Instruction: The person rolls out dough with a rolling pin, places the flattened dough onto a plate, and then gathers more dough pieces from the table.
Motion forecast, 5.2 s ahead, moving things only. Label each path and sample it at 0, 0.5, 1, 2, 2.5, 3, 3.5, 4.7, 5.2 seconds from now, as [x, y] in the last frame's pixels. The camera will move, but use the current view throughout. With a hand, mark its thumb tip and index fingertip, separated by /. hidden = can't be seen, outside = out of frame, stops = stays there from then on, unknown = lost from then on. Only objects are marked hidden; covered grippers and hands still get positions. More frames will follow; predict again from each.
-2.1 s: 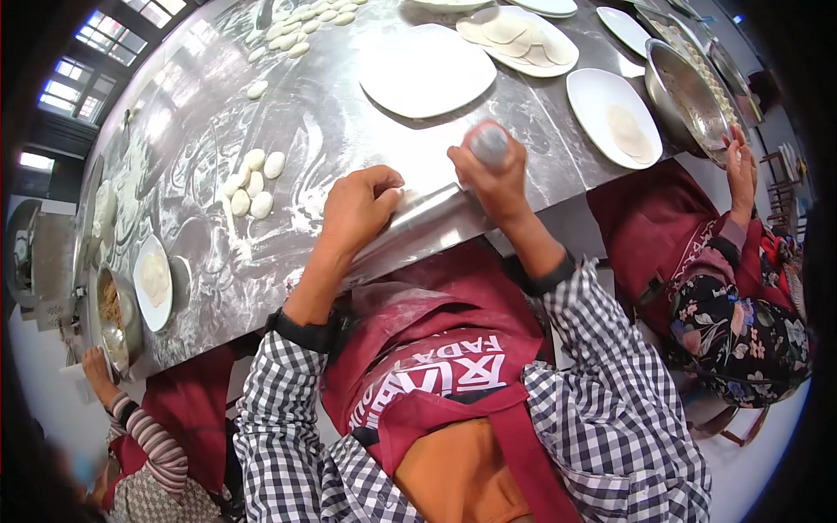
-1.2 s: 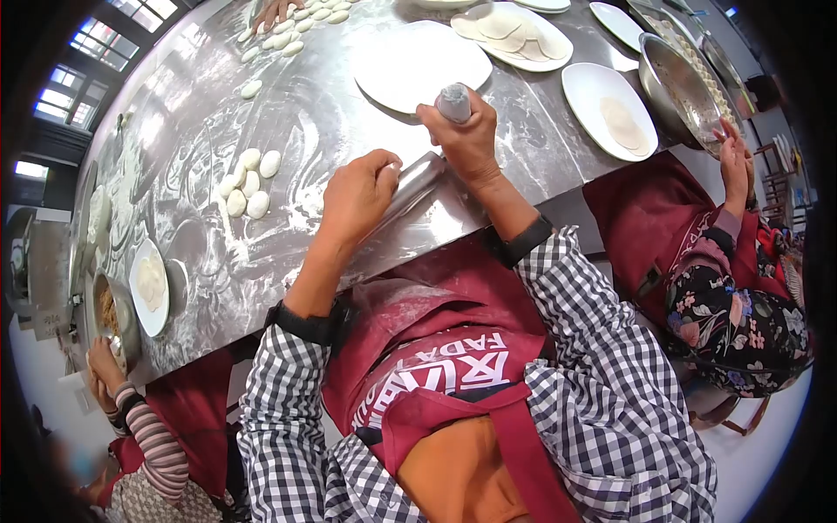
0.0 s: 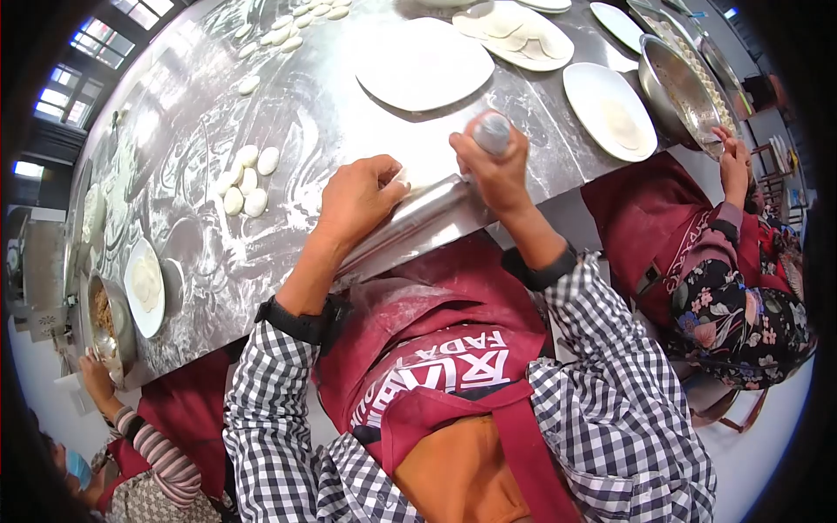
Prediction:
steel rolling pin with upright handle: [405, 220] [402, 245] [410, 218] [396, 218] [406, 257] [411, 261] [406, 241] [403, 267] [400, 253]
flat dough wrapper: [405, 179] [384, 204] [398, 195] [387, 186] [402, 203] [404, 191] [386, 193] [400, 208] [396, 200]
left hand: [397, 184]/[396, 179] [364, 200]/[357, 192] [394, 190]/[382, 189] [382, 189]/[380, 181] [378, 201]/[381, 168] [390, 202]/[390, 177] [387, 194]/[384, 180] [384, 206]/[389, 196] [386, 175]/[387, 168]
right hand: [450, 140]/[467, 145] [468, 163]/[483, 168] [445, 134]/[461, 139] [431, 125]/[445, 126] [473, 185]/[492, 191] [480, 199]/[499, 205] [457, 159]/[473, 162] [476, 195]/[494, 204] [460, 175]/[480, 177]

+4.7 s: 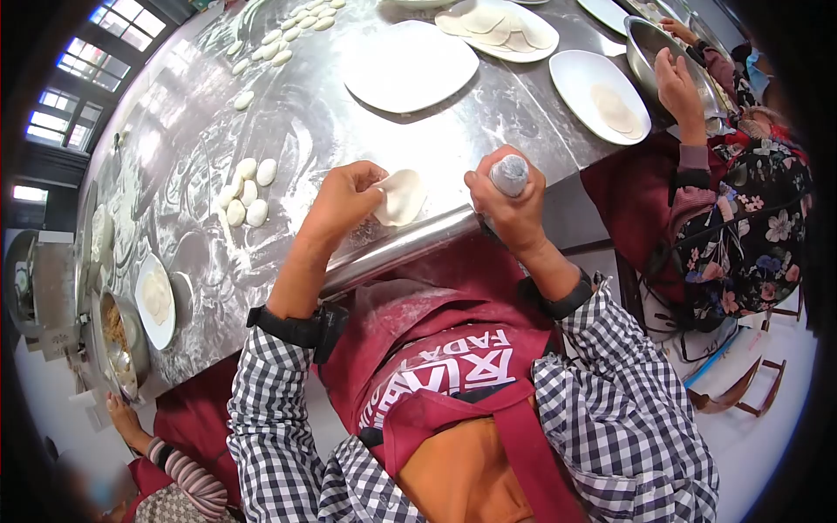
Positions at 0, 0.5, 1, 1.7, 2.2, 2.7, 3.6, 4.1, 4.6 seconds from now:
steel rolling pin with upright handle: [403, 247] [399, 235] [402, 233] [392, 231] [400, 219] [396, 198] [401, 226] [397, 231] [396, 237]
flat dough wrapper: [400, 197] [397, 192] [387, 199] [398, 52] stops
white dough piece: [265, 173] [265, 173] [265, 173] [303, 170] [398, 186] [403, 161] [403, 188] [402, 187] [397, 190]
left hand: [384, 195]/[389, 187] [384, 168]/[385, 162] [384, 185]/[385, 175] [303, 177]/[303, 162] [393, 188]/[400, 183] [392, 169]/[398, 168] [380, 196]/[385, 193] [375, 195]/[379, 193] [376, 198]/[376, 195]
right hand: [464, 173]/[483, 181] [448, 158]/[467, 158] [446, 160]/[465, 162] [452, 149]/[474, 153] [437, 145]/[465, 143] [419, 117]/[440, 121] [448, 154]/[464, 157] [449, 157]/[471, 163] [455, 163]/[474, 168]

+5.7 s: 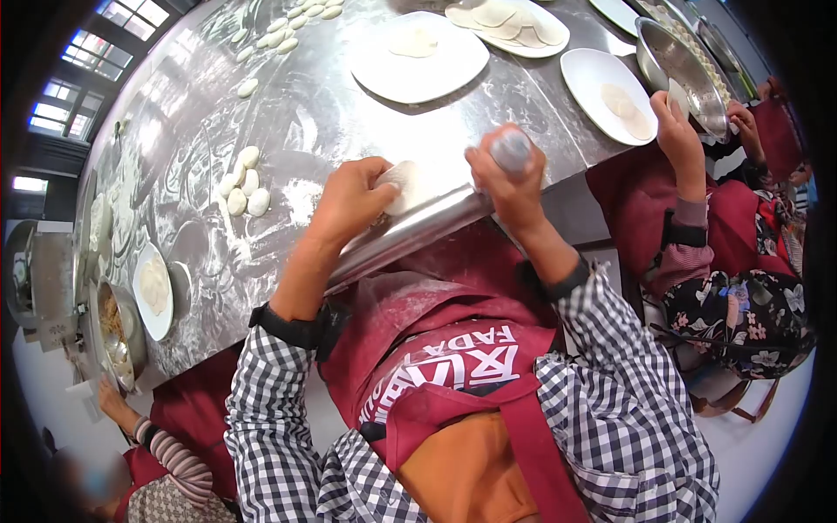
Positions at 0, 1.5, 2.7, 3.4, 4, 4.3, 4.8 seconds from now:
white dough piece: [402, 187] [404, 198] [404, 175] [393, 183] [402, 42] stops
white dough piece: [239, 171] [239, 171] [239, 171] [239, 171] [235, 165] [233, 163] [374, 203]
left hand: [391, 187]/[391, 181] [391, 196]/[395, 185] [399, 165]/[409, 161] [385, 174]/[383, 172] [249, 172]/[240, 159] [228, 165]/[229, 157] [356, 189]/[355, 179]
right hand: [468, 153]/[485, 159] [480, 179]/[499, 184] [475, 174]/[496, 177] [478, 170]/[496, 176] [466, 148]/[483, 154] [467, 153]/[487, 160] [467, 155]/[486, 162]

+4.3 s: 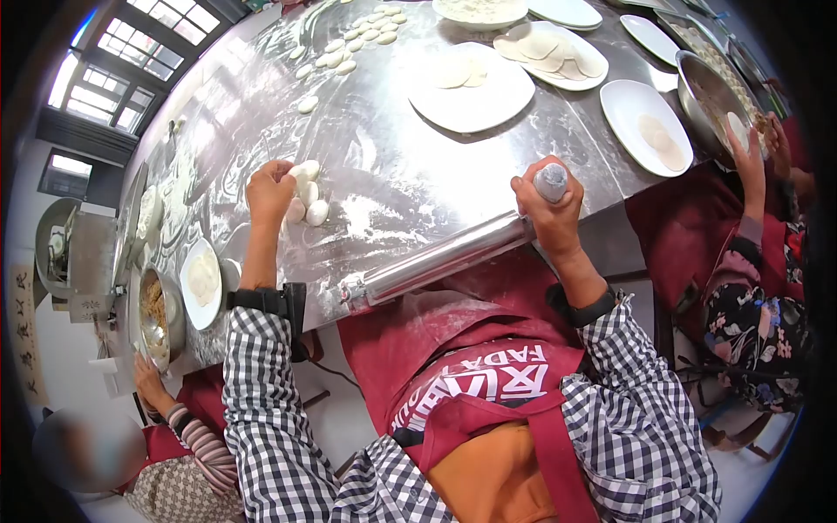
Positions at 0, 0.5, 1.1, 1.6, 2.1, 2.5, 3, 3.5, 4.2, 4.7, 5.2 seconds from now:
steel rolling pin with upright handle: [447, 256] [452, 256] [459, 250] [467, 256] [483, 250] [483, 223] [480, 219] [475, 219] [482, 242] [482, 232] [478, 228]
white dough piece: [296, 174] [426, 221] [469, 220] [469, 221] [476, 218] [473, 197] [477, 190] [481, 188] [479, 207] [480, 198] [485, 194]
left hand: [289, 176]/[290, 169] [411, 209]/[410, 200] [458, 216]/[454, 210] [445, 214]/[448, 212] [455, 207]/[459, 204] [469, 195]/[470, 193] [472, 190]/[472, 186] [467, 184]/[465, 180] [469, 204]/[469, 198] [466, 197]/[469, 195] [469, 193]/[471, 188]
right hand: [513, 181]/[531, 188] [514, 183]/[530, 190] [517, 194]/[534, 201] [524, 202]/[541, 207] [529, 196]/[546, 198] [504, 145]/[517, 139] [496, 137]/[508, 129] [497, 134]/[511, 134] [527, 181]/[542, 184] [522, 166]/[537, 171] [518, 150]/[533, 154]

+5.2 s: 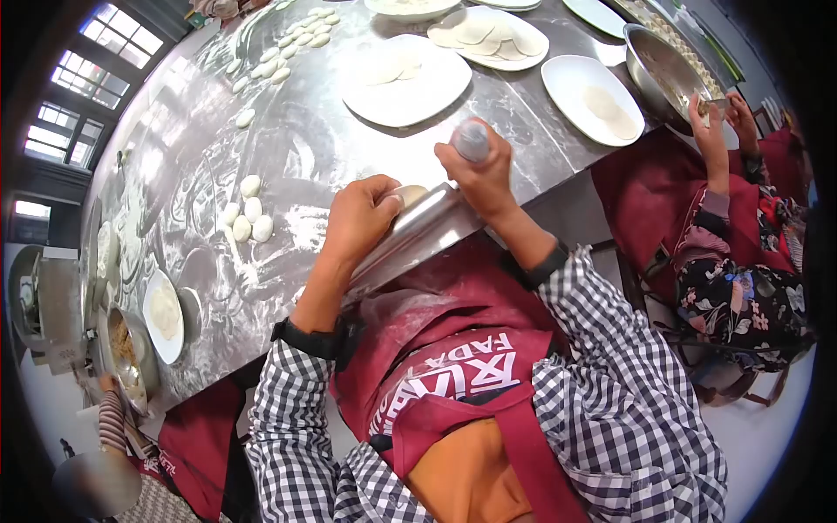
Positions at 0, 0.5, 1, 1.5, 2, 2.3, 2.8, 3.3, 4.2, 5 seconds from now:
steel rolling pin with upright handle: [403, 235] [398, 234] [396, 232] [396, 230] [408, 235] [408, 255] [407, 261] [389, 229] [395, 257] [390, 257]
white dough piece: [408, 197] [410, 186] [405, 184] [401, 189] [408, 194] [408, 206] [391, 213] [377, 194] [388, 187] [412, 77]
white dough piece: [250, 186] [250, 186] [250, 186] [250, 186] [250, 186] [250, 186] [250, 186] [250, 186] [250, 186] [324, 181]
left hand: [392, 199]/[394, 192] [391, 191]/[394, 184] [395, 191]/[395, 184] [385, 198]/[389, 192] [394, 202]/[398, 190] [387, 192]/[389, 183] [381, 213]/[379, 194] [373, 199]/[371, 192] [383, 179]/[385, 168] [327, 188]/[329, 167]
right hand: [439, 149]/[455, 151] [430, 137]/[447, 138] [426, 134]/[445, 135] [425, 125]/[441, 131] [444, 147]/[463, 151] [465, 178]/[485, 179] [471, 194]/[490, 192] [419, 132]/[437, 133] [461, 186]/[479, 185] [456, 174]/[478, 175]

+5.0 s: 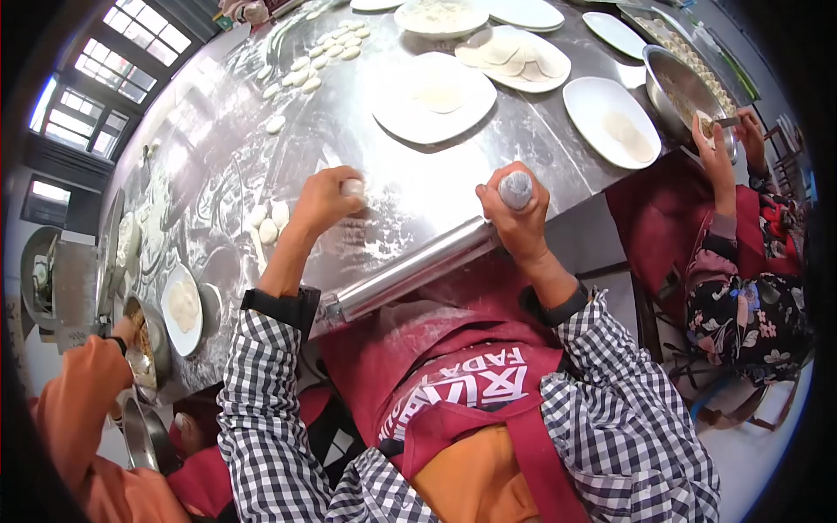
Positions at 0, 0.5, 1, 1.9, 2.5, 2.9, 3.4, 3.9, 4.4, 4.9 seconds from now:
steel rolling pin with upright handle: [412, 265] [420, 262] [433, 262] [429, 259] [425, 265] [422, 235] [425, 235] [431, 251] [423, 263] [420, 269]
white dough piece: [353, 191] [406, 231] [434, 235] [430, 229] [429, 226] [427, 202] [428, 206] [430, 214] [420, 223] [424, 221]
left hand: [355, 198]/[357, 179] [402, 230]/[398, 219] [419, 229]/[421, 226] [416, 219]/[416, 215] [407, 219]/[412, 214] [421, 199]/[422, 198] [411, 205]/[413, 205] [409, 219]/[415, 215] stops
right hand: [477, 191]/[497, 193] [470, 185]/[494, 186] [481, 200]/[501, 206] [479, 196]/[497, 200] [482, 200]/[498, 204] [447, 153]/[462, 155] [439, 152]/[453, 145] [460, 168]/[475, 167] [468, 183]/[487, 188] [480, 199]/[498, 205]

